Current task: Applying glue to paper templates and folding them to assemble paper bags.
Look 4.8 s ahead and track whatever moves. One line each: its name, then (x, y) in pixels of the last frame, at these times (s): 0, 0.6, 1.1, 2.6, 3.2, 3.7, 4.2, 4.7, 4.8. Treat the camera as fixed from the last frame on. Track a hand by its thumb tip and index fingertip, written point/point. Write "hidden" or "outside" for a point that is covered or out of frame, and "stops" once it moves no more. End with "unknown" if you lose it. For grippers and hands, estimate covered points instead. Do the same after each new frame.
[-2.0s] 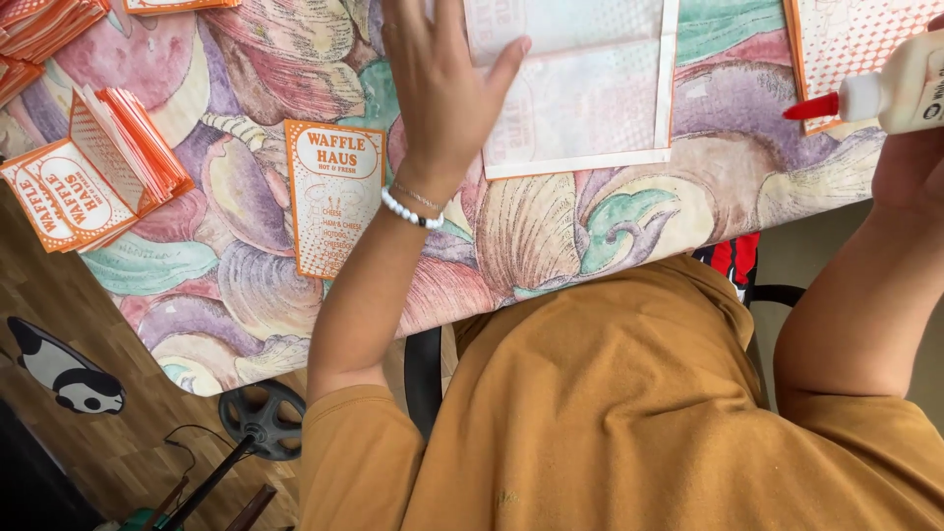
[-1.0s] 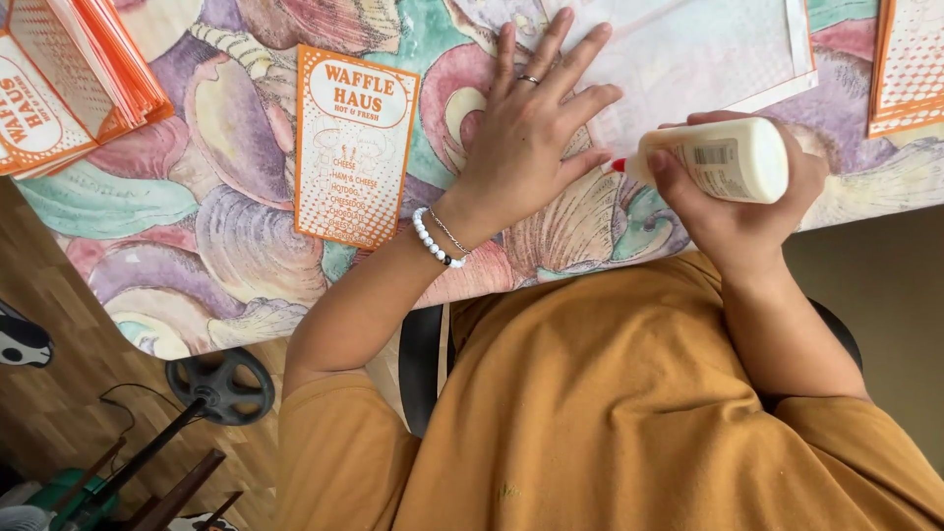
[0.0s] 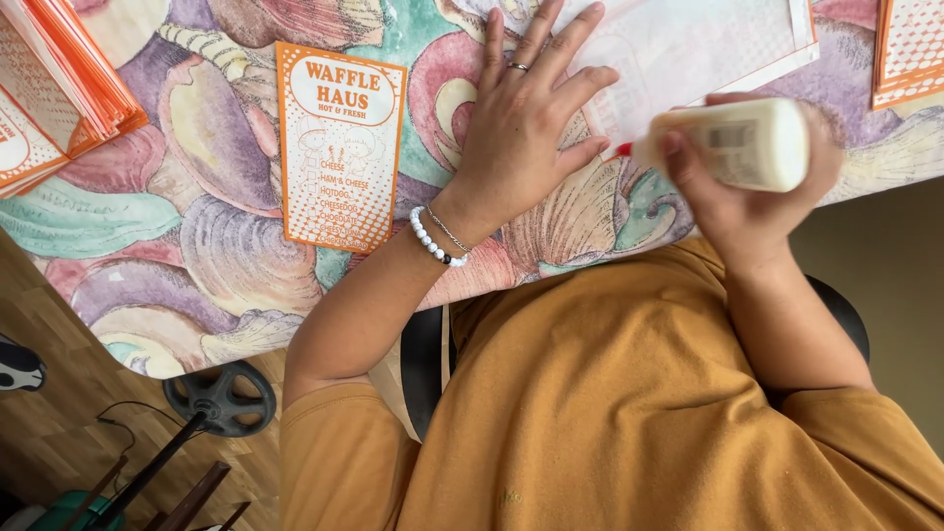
white glue bottle with red nozzle: (723, 143) (736, 140) (861, 90) (894, 87) (943, 71) outside (835, 112) outside outside
large Waffle Haus paper bag template: (693, 37) (701, 39) (694, 43) (694, 47) (690, 46) (683, 27) (684, 27) (656, 9) (652, 6)
left hand: (605, 140)/(612, 83) (606, 140)/(613, 82) (607, 141)/(612, 83) (607, 140)/(611, 85) (606, 142)/(612, 87) (604, 140)/(612, 85) (604, 140)/(614, 84) (591, 60)/outside (595, 47)/outside
right hand: (669, 131)/(715, 112) (677, 124)/(728, 107) (811, 74)/(899, 53) (854, 60)/(901, 47) (904, 36)/outside (910, 28)/outside (750, 93)/(797, 79) outside outside

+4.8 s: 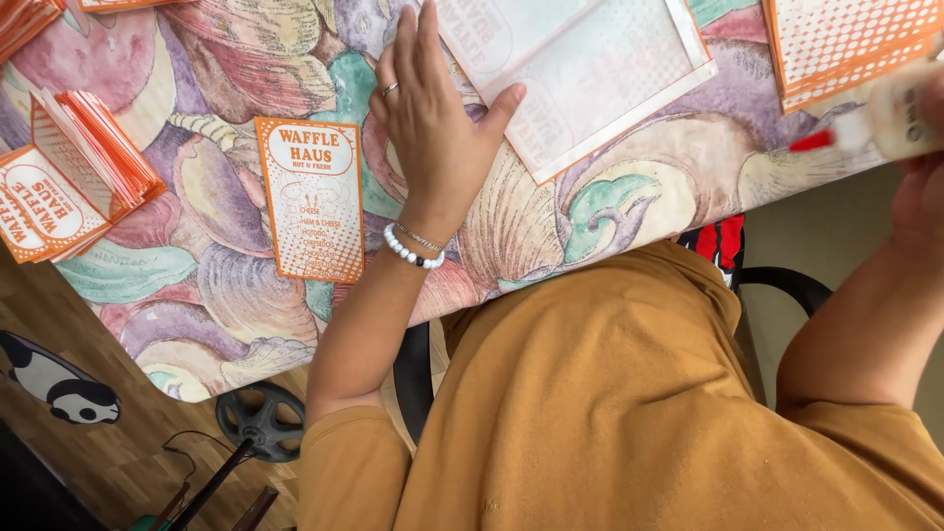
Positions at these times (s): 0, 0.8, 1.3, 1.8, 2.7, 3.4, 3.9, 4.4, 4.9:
white glue bottle with red nozzle: (900, 115) (868, 54) (885, 39) (934, 71) (931, 123) stops
large Waffle Haus paper bag template: (558, 44) (567, 38) (564, 35) (572, 41) (574, 58) (633, 85) (624, 96) (662, 142) (651, 149)
left hand: (519, 83)/(426, 7) (527, 78)/outside (519, 67)/outside (507, 58)/outside (487, 38)/(451, 16) (584, 115)/(527, 14) (570, 141)/(553, 120) (604, 112)/(593, 84) (567, 128)/(560, 109)
right hand: (928, 91)/(933, 73) (810, 40)/(893, 42) (815, 36)/(905, 26) outside (935, 130)/(912, 194) (907, 132)/(935, 92) (738, 124)/outside (711, 109)/outside (732, 89)/outside

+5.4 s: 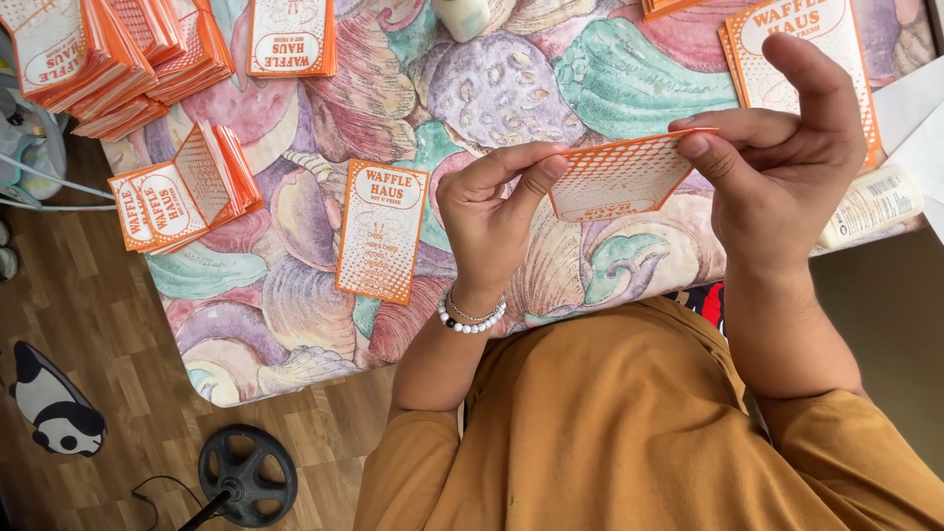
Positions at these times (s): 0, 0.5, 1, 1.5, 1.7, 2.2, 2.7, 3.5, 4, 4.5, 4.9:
large Waffle Haus paper bag template: (619, 176) (568, 162) (574, 134) (617, 123) (620, 128) (625, 124) (619, 125) (527, 148) (525, 105) (785, 81) (777, 82)
left hand: (560, 159)/(556, 150) (520, 144)/(519, 138) (462, 152)/(447, 98) (480, 140)/(468, 129) (479, 141)/(470, 121) (466, 138)/(468, 125) (469, 131)/(472, 119) (441, 136)/(444, 127) (399, 120)/(403, 110) (398, 192)/(327, 163) (404, 215)/(345, 177)
right hand: (685, 134)/(778, 54) (576, 102)/(594, 105) (598, 133)/(617, 20) (729, 99)/outside (727, 73)/outside (729, 74)/outside (719, 65)/outside (499, 107)/(538, 103) (625, 99)/(632, 22) (814, 37)/outside outside

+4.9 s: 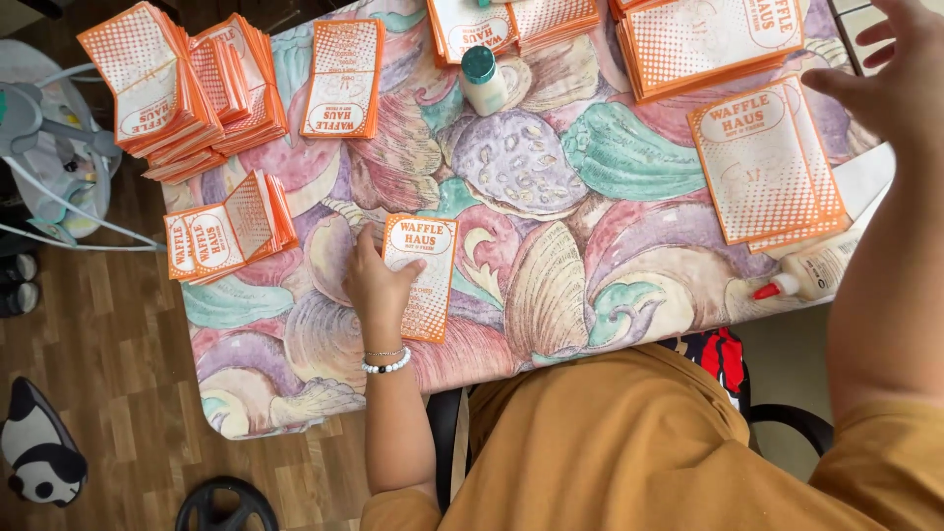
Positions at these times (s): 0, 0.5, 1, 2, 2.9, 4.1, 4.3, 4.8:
white glue bottle with red nozzle: (816, 271) (816, 271) (816, 271) (816, 271) (825, 263) (757, 108) (726, 182) (600, 258)
small Waffle Haus paper bag template: (417, 277) (489, 204) (583, 189) (580, 198) (598, 193) (608, 194) (604, 197) (611, 193)
left hand: (424, 263)/(375, 229) (489, 204)/(462, 187) (553, 215)/(485, 173) (545, 224)/(571, 209) (584, 236)/(612, 214) (617, 162)/(646, 132) (636, 176)/(652, 130) (600, 235)/(622, 200)
right hand: (798, 83)/outside (567, 218)/(579, 135) (569, 203)/(597, 148) (741, 174)/(762, 184) (846, 263)/(831, 245) (759, 91)/(778, 85) (724, 168)/(747, 150) (591, 257)/(608, 251)

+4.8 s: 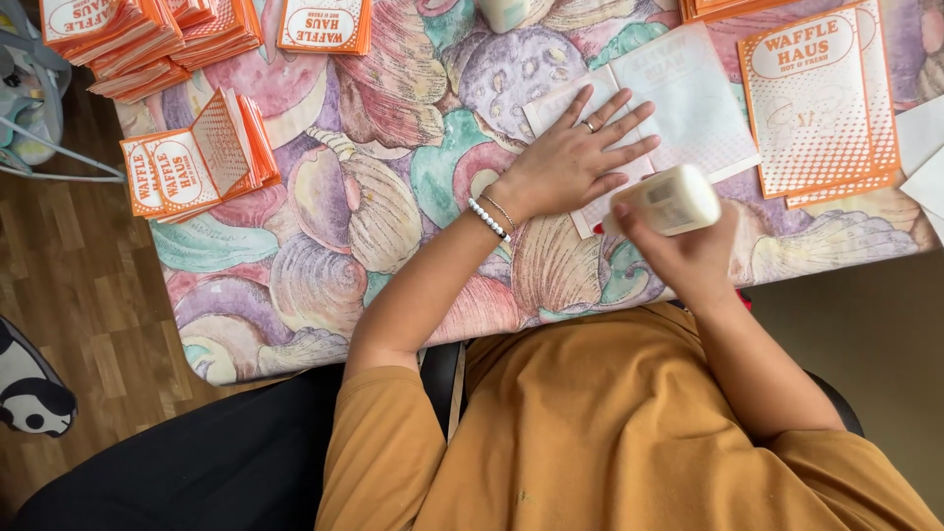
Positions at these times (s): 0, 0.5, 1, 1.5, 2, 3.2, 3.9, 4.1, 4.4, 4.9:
white glue bottle with red nozzle: (664, 204) (633, 214) (660, 206) (660, 206) (672, 201) (690, 197) (672, 206) (727, 180) (709, 190) (711, 190)
left hand: (630, 178)/(660, 138) (631, 175)/(660, 136) (599, 226)/(639, 171) (584, 227)/(632, 178) stops
right hand: (623, 203)/(643, 196) (604, 212)/(634, 208) (624, 205)/(652, 198) (625, 204)/(649, 201) (638, 195)/(667, 195) (652, 190)/(682, 196) (638, 201)/(667, 200) (687, 170)/(703, 182) (673, 179)/(704, 188) (673, 180)/(703, 185)

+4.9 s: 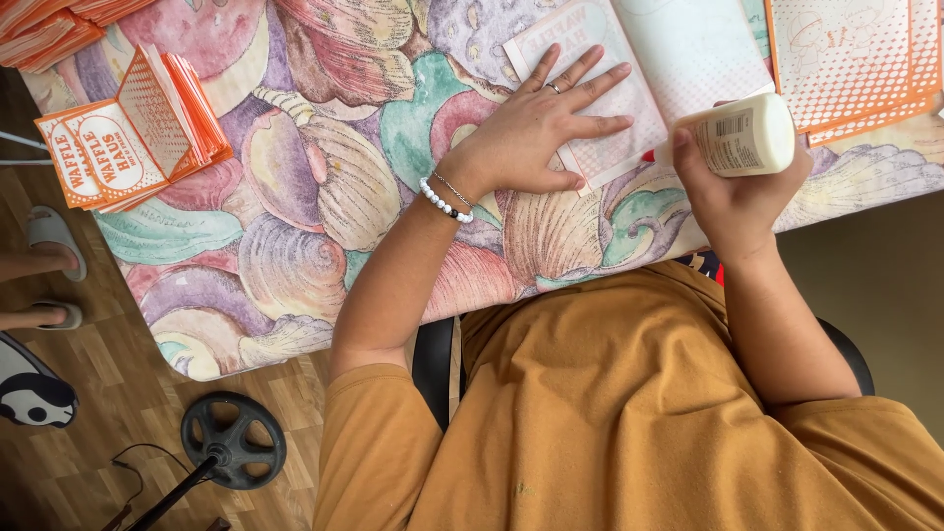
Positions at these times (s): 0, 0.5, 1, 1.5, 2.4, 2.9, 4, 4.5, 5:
white glue bottle with red nozzle: (733, 139) (719, 145) (909, 102) (880, 98) (623, 151) (640, 149) (702, 134) (731, 133) (706, 140)
small Waffle Haus paper bag template: (639, 69) (639, 68) (607, 84) (619, 55) (616, 63) stops
left hand: (579, 186)/(631, 125) (580, 187)/(632, 125) (602, 163)/(625, 128) (633, 130)/(655, 87) (551, 166)/(580, 111) (552, 163)/(581, 109) (549, 164)/(583, 108) stops
right hand: (681, 126)/(714, 129) (669, 134)/(700, 130) (877, 78)/outside (828, 86)/(916, 86) (574, 151)/(605, 143) (590, 142)/(621, 140) (644, 121)/(668, 130) (671, 116)/(686, 130) (654, 133)/(697, 135)

